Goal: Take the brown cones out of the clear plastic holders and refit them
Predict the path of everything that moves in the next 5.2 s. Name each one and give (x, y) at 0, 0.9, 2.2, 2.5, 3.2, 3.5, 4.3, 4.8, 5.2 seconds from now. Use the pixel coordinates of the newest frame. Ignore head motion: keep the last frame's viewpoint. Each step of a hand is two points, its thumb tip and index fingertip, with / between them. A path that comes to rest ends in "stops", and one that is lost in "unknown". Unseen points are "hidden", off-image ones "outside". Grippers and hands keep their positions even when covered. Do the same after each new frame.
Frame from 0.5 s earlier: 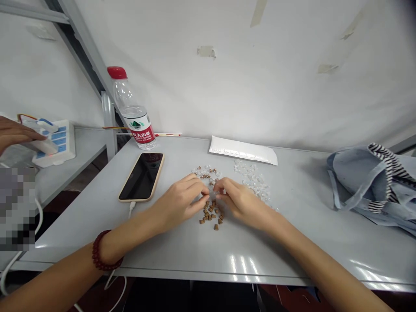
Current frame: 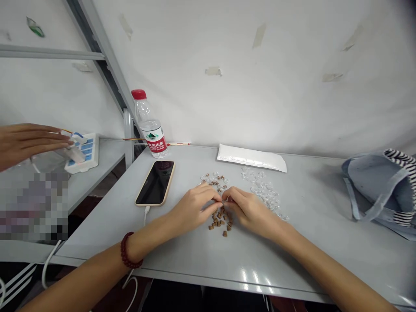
clear plastic holder: hidden hidden hidden hidden hidden (247, 185) (226, 206) (227, 218) (223, 209)
left hand: (220, 203)/(222, 206) (223, 209)/(217, 212) (216, 213)/(218, 218) (218, 209)/(217, 212) (221, 209)/(216, 209) (223, 209)/(215, 209) (227, 211)/(222, 212) (233, 230)/(220, 218) (229, 219)/(214, 217)
right hand: (230, 202)/(226, 206) (226, 211)/(217, 212) (256, 186)/(252, 185) (257, 190)/(250, 188) (260, 193)/(250, 183) (249, 188)/(249, 187) (228, 204)/(227, 203) (227, 214)/(225, 212) (226, 205)/(224, 204)

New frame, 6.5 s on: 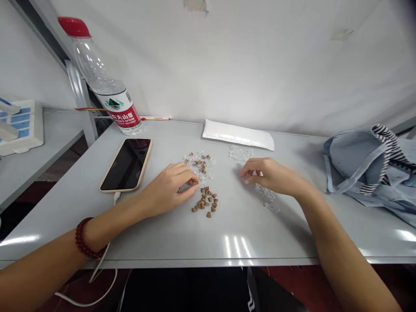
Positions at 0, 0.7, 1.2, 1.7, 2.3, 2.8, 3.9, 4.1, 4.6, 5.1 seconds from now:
clear plastic holder: hidden (251, 226) (251, 226) (251, 226) (265, 219) (280, 197) (209, 180) (206, 184) (206, 181) (203, 175)
small brown cone: (196, 183) (209, 183) hidden hidden hidden hidden hidden hidden hidden hidden
left hand: (196, 185)/(197, 186) (201, 183)/(208, 182) (211, 192)/(209, 182) (199, 180)/(196, 179) (203, 192)/(206, 193) (202, 190)/(204, 192) (202, 182)/(205, 182) (202, 183)/(204, 184) (202, 183)/(209, 183) (201, 178)/(207, 170)
right hand: (246, 179)/(242, 181) (209, 188)/(203, 185) (209, 185)/(204, 186) (223, 182)/(219, 185) (273, 220)/(263, 209) (281, 199)/(283, 201) (220, 180)/(213, 174) (215, 185)/(211, 182) (208, 188)/(202, 186) (204, 173)/(198, 179)

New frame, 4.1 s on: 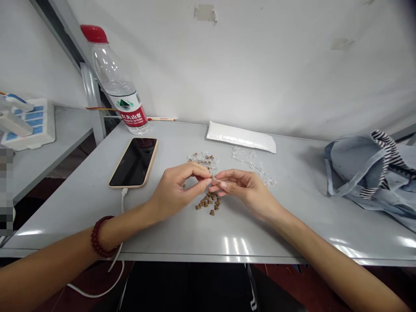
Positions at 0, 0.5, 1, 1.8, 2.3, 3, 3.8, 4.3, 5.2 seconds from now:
clear plastic holder: (212, 181) (212, 179) (209, 173) hidden hidden hidden hidden hidden hidden
clear plastic holder: hidden hidden hidden hidden hidden (240, 172) (222, 166) (221, 166) (211, 169)
left hand: (207, 181)/(209, 182) (207, 181)/(214, 181) (206, 176)/(212, 169) (204, 184)/(209, 186) (204, 187)/(208, 189) (201, 177)/(203, 182) (156, 149)/(159, 148) (182, 153)/(187, 151) (207, 173)/(209, 172)
right hand: (220, 183)/(215, 180) (213, 185)/(207, 184) (210, 171)/(204, 177) (227, 166)/(227, 170) (261, 169)/(259, 170) (244, 180)/(240, 181) (227, 168)/(226, 169) (225, 167)/(224, 169) (215, 173)/(206, 174)

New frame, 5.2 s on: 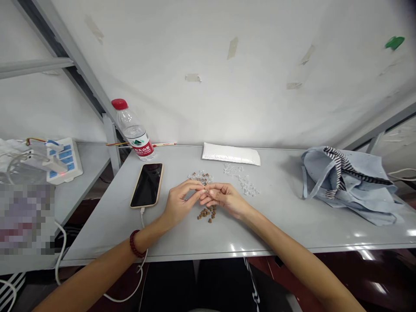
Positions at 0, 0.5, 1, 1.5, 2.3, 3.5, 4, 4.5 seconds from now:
clear plastic holder: (205, 189) (206, 191) (204, 190) (215, 182) (206, 186) hidden hidden hidden
brown cone in clear holder: (183, 202) (183, 202) (183, 202) (183, 202) (192, 193) hidden hidden hidden
left hand: (203, 192)/(205, 191) (201, 193)/(206, 193) (178, 178)/(167, 163) (186, 186)/(190, 182) (194, 193)/(195, 191) (201, 200)/(195, 171) (163, 173)/(152, 172) (145, 163)/(142, 158)
right hand: (208, 192)/(203, 192) (207, 192)/(203, 195) (206, 190)/(206, 191) (218, 180)/(217, 182) (210, 188)/(205, 186) (203, 201)/(207, 169) (206, 193)/(210, 168) (206, 192)/(210, 170)

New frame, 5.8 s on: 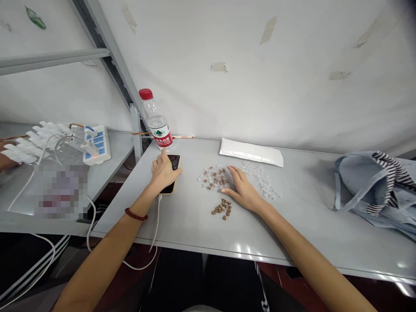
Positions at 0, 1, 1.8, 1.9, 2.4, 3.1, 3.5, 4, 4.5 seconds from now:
clear plastic holder: hidden hidden hidden hidden hidden (264, 188) (253, 188) (224, 188) (224, 193)
left hand: (181, 169)/(164, 148) (164, 157)/(158, 149) (199, 182)/(201, 160) (208, 193)/(212, 164) (217, 194)/(221, 188) (220, 198)/(220, 201) (221, 198)/(220, 201) (221, 190)/(223, 189) (225, 197)/(220, 194)
right hand: (222, 188)/(226, 165) (221, 189)/(225, 165) (221, 190)/(226, 165) (221, 190)/(225, 164) (249, 175)/(247, 165) (274, 192)/(266, 193) (257, 190)/(254, 192) (228, 190)/(223, 189) (229, 194)/(219, 194)

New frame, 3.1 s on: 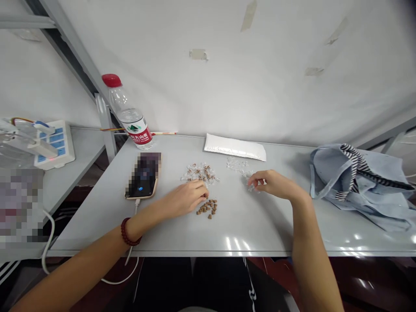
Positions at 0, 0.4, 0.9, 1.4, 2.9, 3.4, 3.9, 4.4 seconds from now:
clear plastic holder: (249, 184) (239, 184) (209, 186) (208, 192) hidden hidden hidden hidden
left hand: (206, 197)/(206, 200) (206, 197)/(205, 201) (205, 189)/(207, 187) (209, 196)/(205, 194) (199, 205)/(200, 204) (198, 212)/(197, 213) stops
right hand: (258, 187)/(251, 189) (242, 186)/(239, 187) (213, 188)/(207, 188) (213, 193)/(203, 194) (244, 178)/(241, 176) (254, 188)/(249, 181) (258, 189)/(255, 189) (247, 190)/(243, 184)

